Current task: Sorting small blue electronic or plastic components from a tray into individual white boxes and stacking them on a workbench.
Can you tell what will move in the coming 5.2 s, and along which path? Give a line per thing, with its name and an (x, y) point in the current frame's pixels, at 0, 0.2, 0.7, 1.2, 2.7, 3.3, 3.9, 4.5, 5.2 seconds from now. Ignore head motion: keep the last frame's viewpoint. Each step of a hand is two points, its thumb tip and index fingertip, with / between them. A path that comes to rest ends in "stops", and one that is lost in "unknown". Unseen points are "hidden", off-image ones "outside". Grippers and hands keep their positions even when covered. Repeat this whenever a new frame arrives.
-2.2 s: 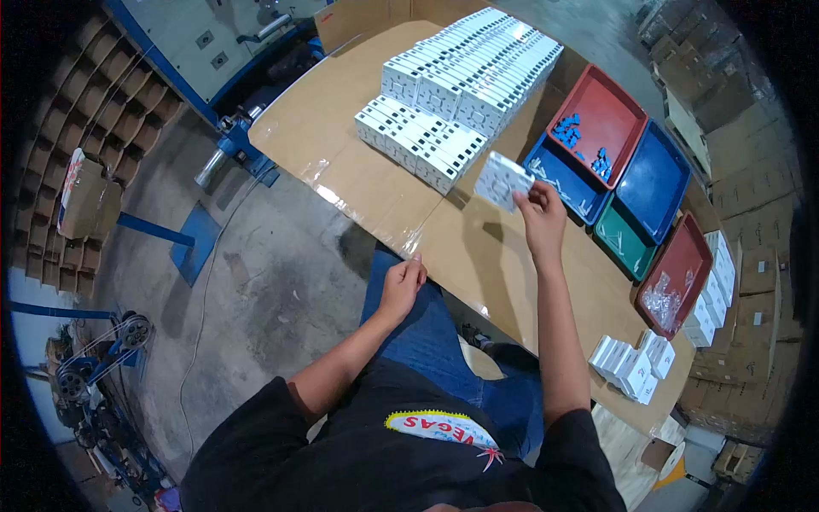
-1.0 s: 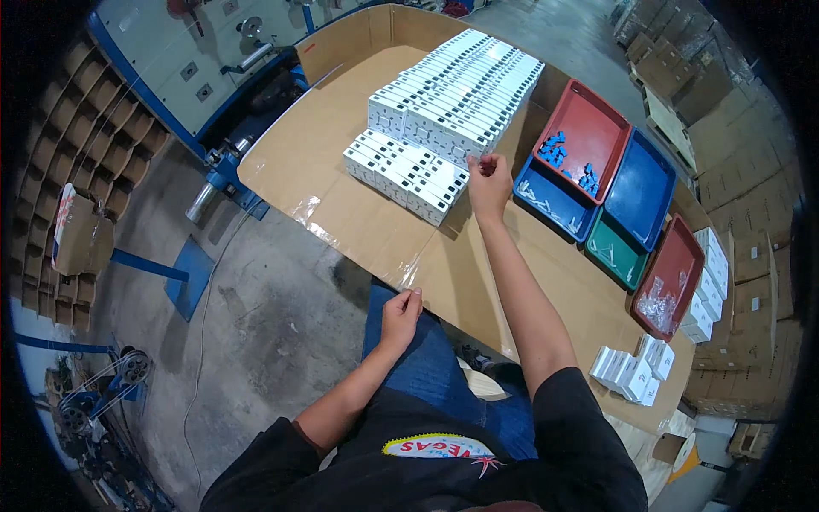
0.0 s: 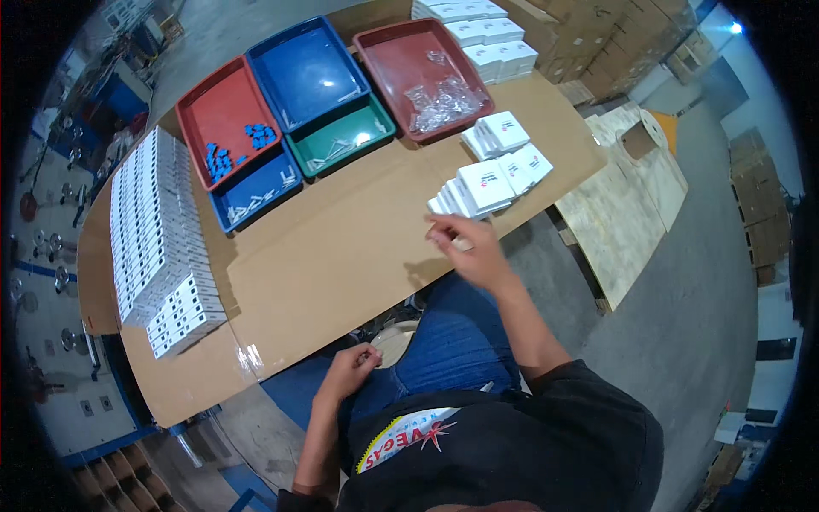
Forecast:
white square box base: (529, 173) (529, 173) (529, 173) (534, 167) (534, 155) (358, 283) (340, 311) (337, 301) (332, 311)
white square box lid with logo: (527, 165) (527, 165) (527, 165) (531, 163) (537, 150) (376, 267) (350, 289) (352, 286) (351, 295)
left hand: (377, 352)/(373, 358) (387, 340)/(382, 346) (378, 336)/(379, 341) (375, 332)/(379, 339) (375, 331)/(379, 337) (392, 297)/(325, 247) (309, 288)/(349, 269) (327, 290)/(356, 280) (339, 303)/(357, 286)
right hand: (435, 236)/(428, 221) (506, 188)/(506, 170) (517, 179)/(527, 164) (550, 169)/(553, 156) (544, 173)/(542, 155) (408, 293)/(382, 267) (380, 317)/(346, 263) (354, 313)/(342, 278) (354, 320)/(334, 292)

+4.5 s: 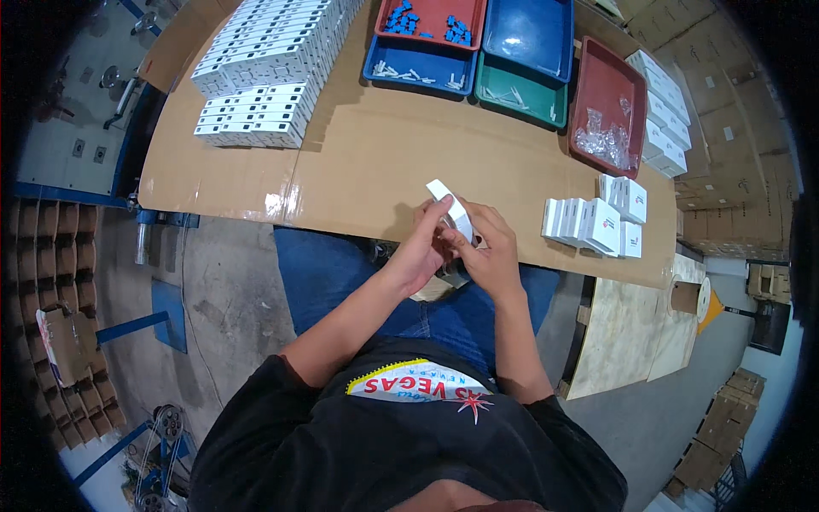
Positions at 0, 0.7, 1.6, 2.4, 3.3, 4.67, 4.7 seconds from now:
white square box base: (448, 211) (454, 217) (453, 224) (441, 211) (418, 214) (422, 213) (425, 211)
white square box lid with logo: (456, 210) (460, 216) (459, 223) (448, 209) (426, 213) (435, 216) (436, 215)
left hand: (435, 196)/(457, 208) (449, 214)/(465, 214) (454, 228)/(463, 212) (461, 259)/(419, 176) (434, 251)/(412, 180) (409, 203)/(439, 205) (411, 205)/(440, 206)
right hand: (445, 233)/(458, 197) (456, 239)/(450, 202) (474, 242)/(453, 212) (451, 240)/(449, 192) (428, 229)/(416, 207) (425, 248)/(435, 199) (427, 246)/(437, 199)

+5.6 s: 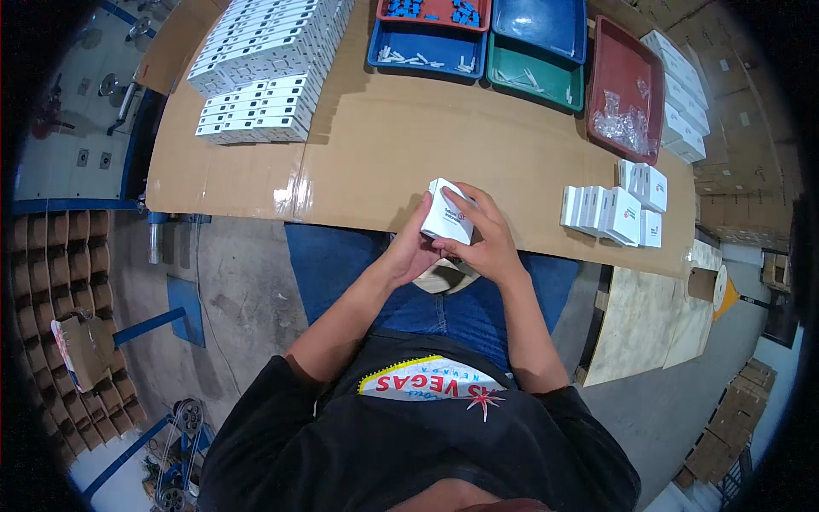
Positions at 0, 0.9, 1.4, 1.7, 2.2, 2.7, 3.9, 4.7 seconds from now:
white square box base: (442, 215) (438, 214) (439, 215) (439, 214) (439, 215) (438, 215) (427, 220) (408, 221)
white square box lid with logo: (449, 212) (446, 213) (446, 214) (446, 213) (447, 213) (446, 214) (435, 219) (479, 207)
right hand: (437, 247)/(447, 189) (432, 243)/(434, 197) (436, 234)/(434, 198) (440, 231)/(436, 197) (440, 229)/(436, 197) (439, 227)/(434, 197) (428, 215)/(432, 189) (486, 215)/(483, 192)

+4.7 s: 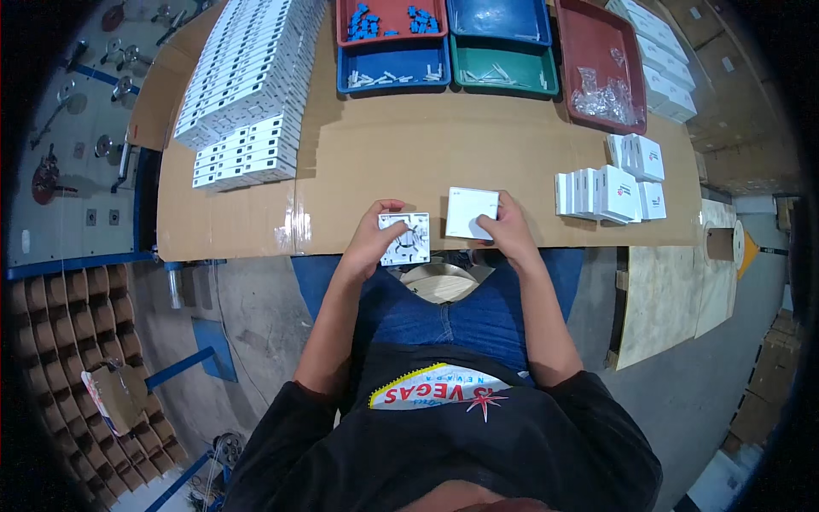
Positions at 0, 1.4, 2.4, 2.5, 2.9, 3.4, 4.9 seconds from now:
white square box base: (404, 238) (417, 173) stops
white square box lid with logo: (472, 212) (477, 174) stops
small clear plastic bag of screws: hidden hidden hidden hidden hidden (616, 96) (453, 203)
left hand: (405, 223)/(403, 206) (417, 204)/(390, 153) (405, 194)/(373, 155) (405, 194)/(373, 155) (406, 194)/(374, 155) (404, 193)/(373, 155) (441, 195)/(439, 195)
right hand: (480, 219)/(474, 197) (484, 198)/(484, 163) (638, 110)/(642, 109) (636, 111)/(642, 110) (635, 107)/(640, 105) (620, 105)/(620, 101) (472, 207)/(465, 201)

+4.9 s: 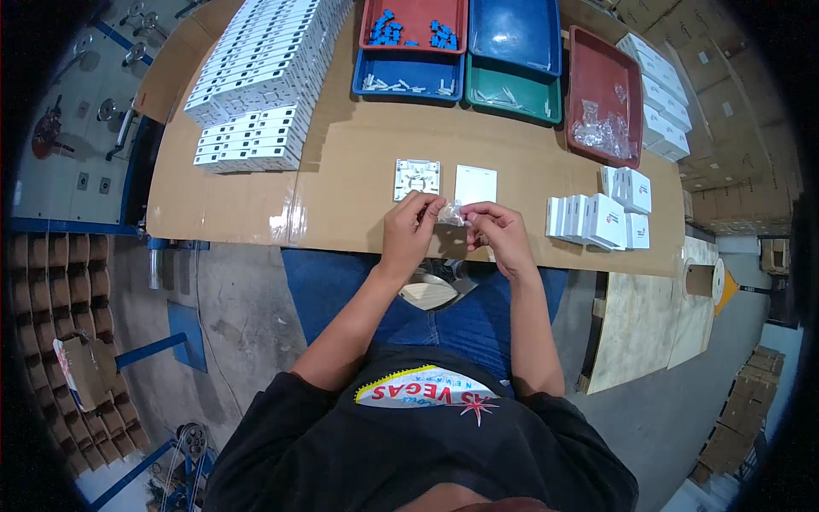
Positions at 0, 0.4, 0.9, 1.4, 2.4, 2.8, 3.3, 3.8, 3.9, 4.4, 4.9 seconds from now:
small clear plastic bag of screws: (450, 212) (435, 217) (427, 222) (427, 222) (435, 224) (430, 226) (432, 220) stops
left hand: (440, 203)/(439, 203) (428, 202)/(433, 218) (422, 206)/(426, 225) (425, 208)/(429, 228) (436, 223)/(440, 224) (438, 231)/(439, 218) (435, 225)/(435, 211) stops
right hand: (468, 218)/(462, 212) (448, 230)/(448, 220) (442, 231)/(443, 221) (444, 228)/(446, 221) (453, 226)/(450, 217) (451, 237)/(446, 228) (449, 233)/(450, 226) (450, 229)/(449, 220) (451, 230)/(452, 220) (444, 231)/(448, 223) (450, 224)/(454, 221)

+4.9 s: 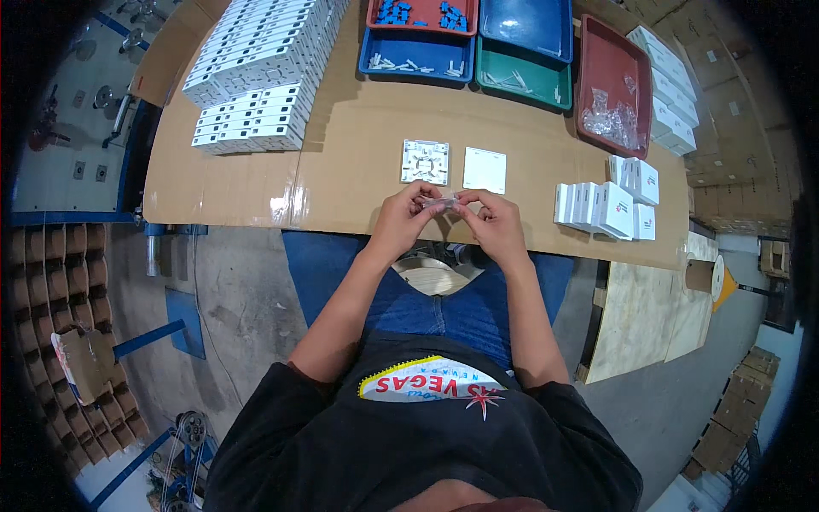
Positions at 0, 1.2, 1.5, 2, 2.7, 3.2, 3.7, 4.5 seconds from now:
small clear plastic bag of screws: (439, 202) (433, 198) (396, 176) (380, 170) (384, 171) (384, 171) (393, 177) (398, 175)
small white wall plugs: hidden hidden hidden hidden (425, 66) (451, 71) (419, 155) (403, 168)
left hand: (439, 208)/(437, 196) (441, 204)/(438, 187) (412, 179)/(404, 163) (391, 167)/(380, 156) (394, 170)/(383, 156) (398, 168)/(384, 155) (413, 178)/(403, 158) (404, 178)/(401, 157)
right hand: (458, 208)/(461, 205) (459, 204)/(461, 198) (469, 194)/(473, 193) (459, 90)/(460, 88) (429, 70)/(427, 68) (441, 75)/(442, 69) (425, 158)/(428, 154) (409, 164)/(405, 162)

